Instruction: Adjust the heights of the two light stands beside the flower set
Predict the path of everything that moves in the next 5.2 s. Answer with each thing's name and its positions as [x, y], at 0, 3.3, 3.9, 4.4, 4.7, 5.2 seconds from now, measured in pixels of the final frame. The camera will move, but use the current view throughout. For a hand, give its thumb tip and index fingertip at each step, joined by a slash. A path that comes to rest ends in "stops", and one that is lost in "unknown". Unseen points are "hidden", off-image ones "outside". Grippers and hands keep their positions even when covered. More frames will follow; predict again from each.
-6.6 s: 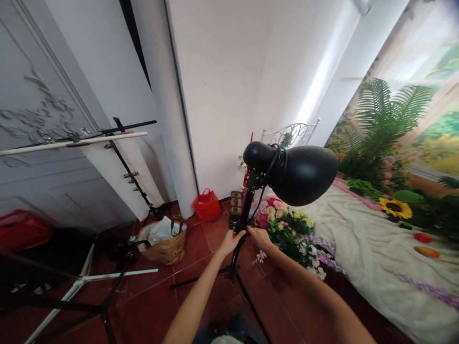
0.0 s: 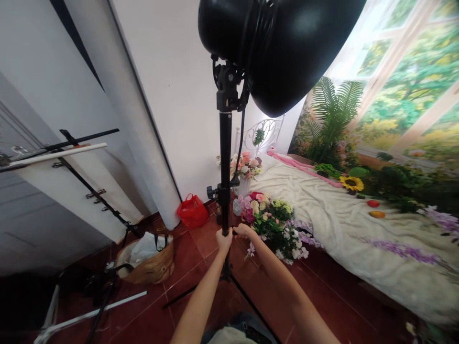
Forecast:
left hand: [232, 229]/[231, 234] outside unknown

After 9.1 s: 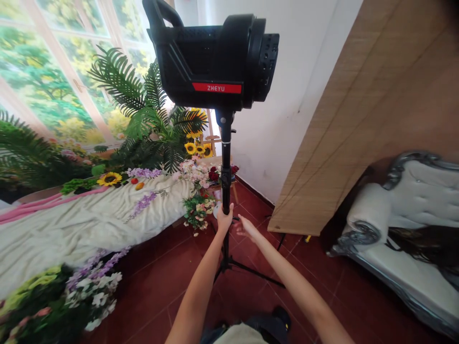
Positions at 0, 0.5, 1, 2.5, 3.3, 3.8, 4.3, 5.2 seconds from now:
left hand: [233, 206]/[231, 208] [233, 205]/[231, 208] [233, 206]/[231, 209] [232, 205]/[231, 208] [221, 291]/[218, 286] unknown
right hand: [239, 215]/[237, 221] [239, 216]/[239, 226] [241, 216]/[240, 225] [236, 217]/[237, 224] [240, 223]/[236, 234] unknown

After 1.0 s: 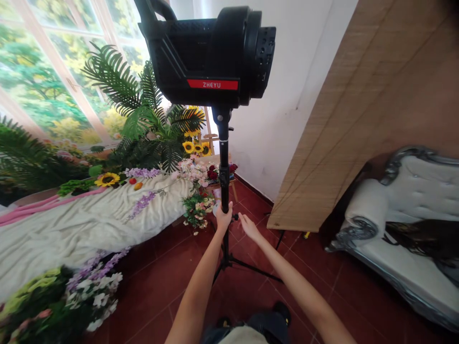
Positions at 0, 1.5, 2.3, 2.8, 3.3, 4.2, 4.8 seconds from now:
left hand: [231, 204]/[230, 208] [231, 204]/[229, 207] [221, 290]/[218, 285] unknown
right hand: [240, 215]/[239, 224] [235, 215]/[236, 223] [239, 221]/[236, 233] unknown

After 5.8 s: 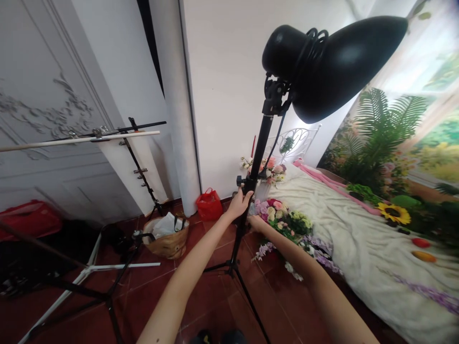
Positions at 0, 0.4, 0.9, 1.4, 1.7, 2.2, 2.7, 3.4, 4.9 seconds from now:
black light stand with dome lamp: [250, 183] [250, 183] [251, 182] [250, 183] [251, 183] [250, 185] [249, 191] [247, 200] [245, 212]
left hand: [251, 192]/[247, 186] [251, 192]/[246, 185] [251, 192]/[247, 186] [250, 193]/[248, 186] [251, 192]/[248, 186] [251, 194]/[249, 188] [250, 198]/[248, 193] [244, 212]/[244, 211] [244, 223]/[243, 222]

